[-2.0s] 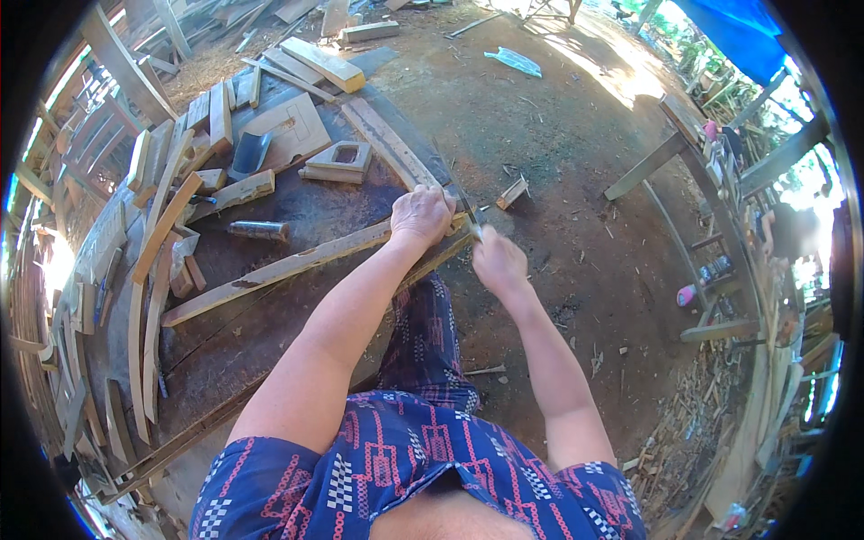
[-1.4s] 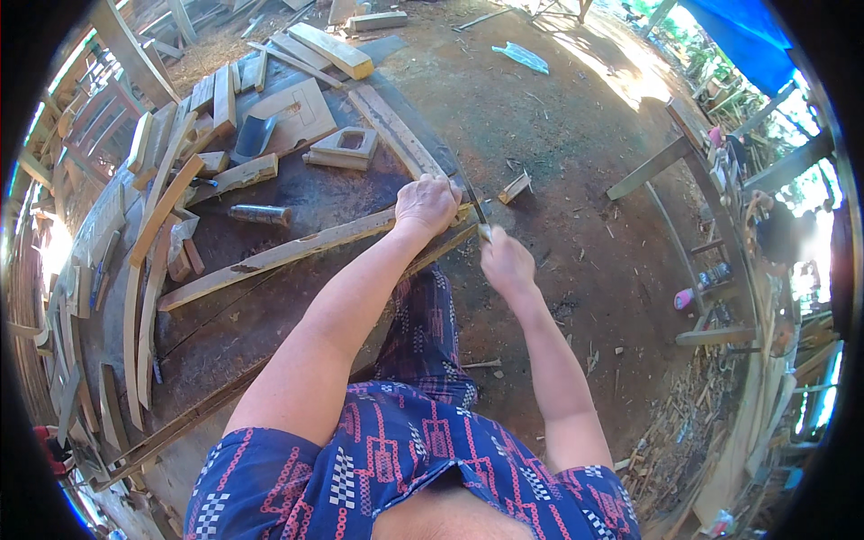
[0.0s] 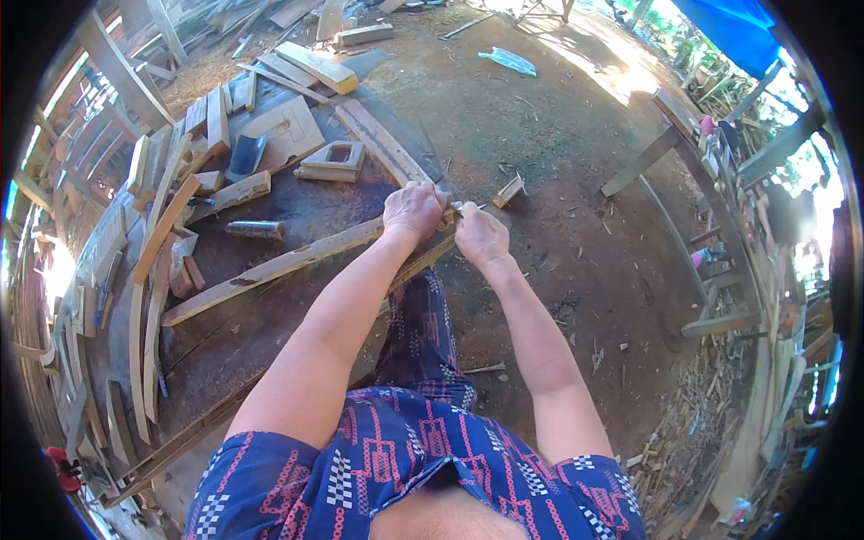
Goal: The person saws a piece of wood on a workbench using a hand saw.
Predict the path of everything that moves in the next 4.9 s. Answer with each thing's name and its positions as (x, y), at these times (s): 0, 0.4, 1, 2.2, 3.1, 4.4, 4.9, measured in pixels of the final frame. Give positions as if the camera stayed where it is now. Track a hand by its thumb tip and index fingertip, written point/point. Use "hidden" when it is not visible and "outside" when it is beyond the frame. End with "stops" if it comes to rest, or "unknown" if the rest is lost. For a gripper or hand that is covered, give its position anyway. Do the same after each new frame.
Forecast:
hand saw blade with cloth-wrapped handle: (451, 197) (474, 241) (466, 223) (465, 232) (462, 204) (468, 228) (453, 197)
right hand: (465, 221)/(469, 223) (485, 282)/(495, 283) (475, 254)/(482, 254) (477, 265)/(482, 265) (464, 243)/(467, 241) (476, 266)/(483, 266) (463, 229)/(469, 230)

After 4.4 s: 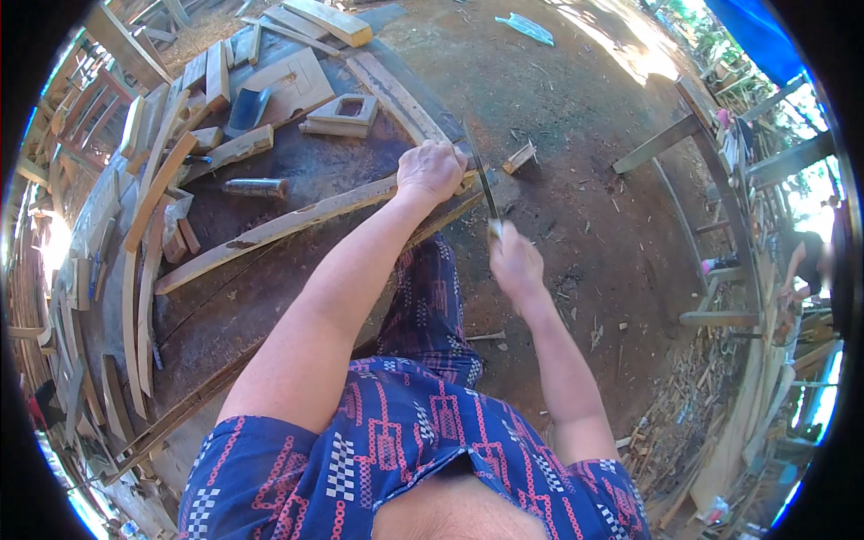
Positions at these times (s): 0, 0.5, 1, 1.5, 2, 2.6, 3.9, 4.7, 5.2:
hand saw blade with cloth-wrapped handle: (487, 196) (473, 163) (475, 163) (487, 190) (493, 223) (496, 227) (499, 299) (496, 188) (481, 176)
right hand: (494, 237)/(501, 237) (483, 196)/(488, 198) (485, 187)/(487, 189) (493, 228)/(501, 228) (497, 264)/(507, 265) (500, 264)/(509, 265) (489, 345)/(489, 345) (502, 230)/(511, 234) (487, 216)/(496, 219)

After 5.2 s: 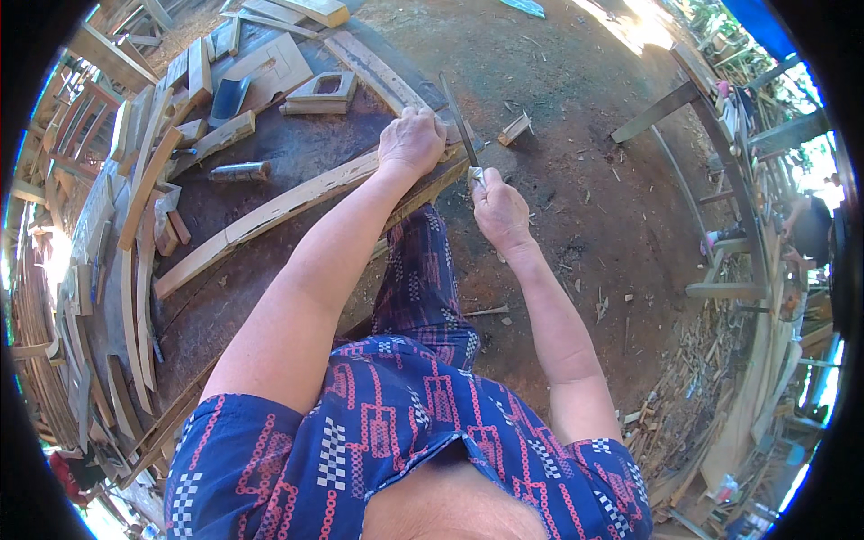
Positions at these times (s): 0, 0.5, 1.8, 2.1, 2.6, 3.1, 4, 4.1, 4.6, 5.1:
hand saw blade with cloth-wrapped handle: (467, 143) (477, 157) (474, 163) (480, 155) (487, 199) (490, 215) (523, 251) (516, 244) (511, 249) (529, 249)
left hand: (437, 121)/(427, 121) (440, 122)/(428, 124) (440, 120)/(428, 122) (445, 118)/(432, 119) (440, 122)/(429, 126) (439, 120)/(428, 122) (306, 301)/(288, 275) (312, 299)/(293, 271) (304, 287)/(281, 260) (177, 256)/(154, 244)
right hand: (475, 183)/(485, 186) (487, 200)/(497, 202) (489, 210)/(497, 205) (492, 196)/(497, 193) (498, 242)/(505, 242) (499, 261)/(504, 255) (506, 290)/(507, 296) (501, 289)/(503, 295) (496, 295)/(498, 296) (515, 304)/(520, 307)

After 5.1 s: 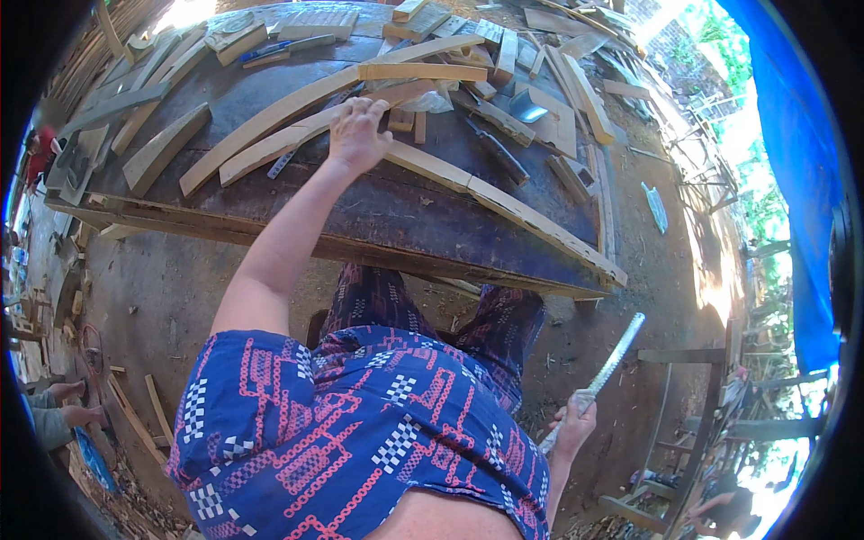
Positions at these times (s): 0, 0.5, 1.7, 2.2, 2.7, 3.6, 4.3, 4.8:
hand saw blade with cloth-wrapped handle: (609, 367) (598, 361) (601, 367) (584, 181) hidden hidden hidden hidden
left hand: (387, 136)/(384, 105) (369, 111)/(368, 88) (491, 213)/(498, 180) (390, 199)/(381, 158) (401, 204)/(389, 162) stops
right hand: (574, 395)/(574, 399) (564, 395)/(563, 397) (573, 389)/(572, 385) (573, 197)/(567, 195) (509, 152)/(508, 153) (527, 160)/(524, 166) (540, 192)/(542, 201) (548, 203)/(546, 193)

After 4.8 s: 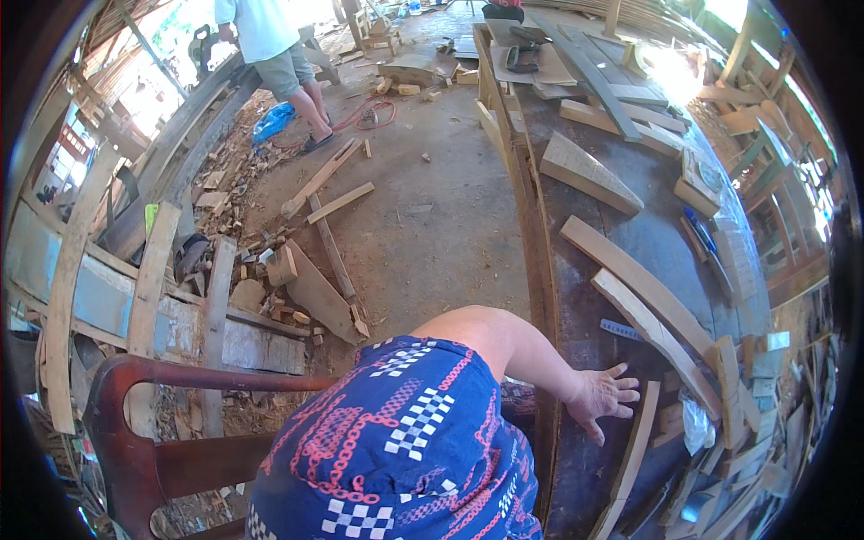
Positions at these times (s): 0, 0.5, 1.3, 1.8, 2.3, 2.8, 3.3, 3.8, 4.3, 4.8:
long curved wooden slat with a ragged edge: (622, 489) (622, 489) outside (601, 534) (603, 533) (600, 539) (602, 539) (604, 536) (607, 533) (604, 520)
left hand: (598, 440)/(631, 411) (602, 430)/(631, 401) outside outside outside outside stops

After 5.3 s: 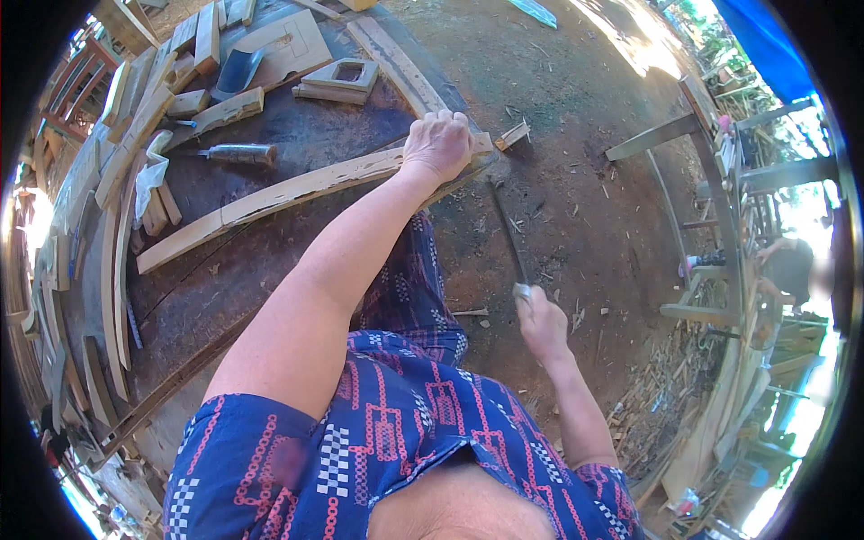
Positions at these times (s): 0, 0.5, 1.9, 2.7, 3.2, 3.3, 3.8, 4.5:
hand saw blade with cloth-wrapped handle: (512, 250) (493, 154) (501, 194) (489, 155) (497, 172) (483, 141) (486, 145) (537, 185)
right hand: (520, 291)/(527, 290) (501, 198)/(511, 204) (510, 234)/(519, 233) (498, 196)/(506, 197) (504, 213)/(511, 214) (494, 184)/(501, 185) (495, 192)/(501, 193) (523, 239)/(526, 245)

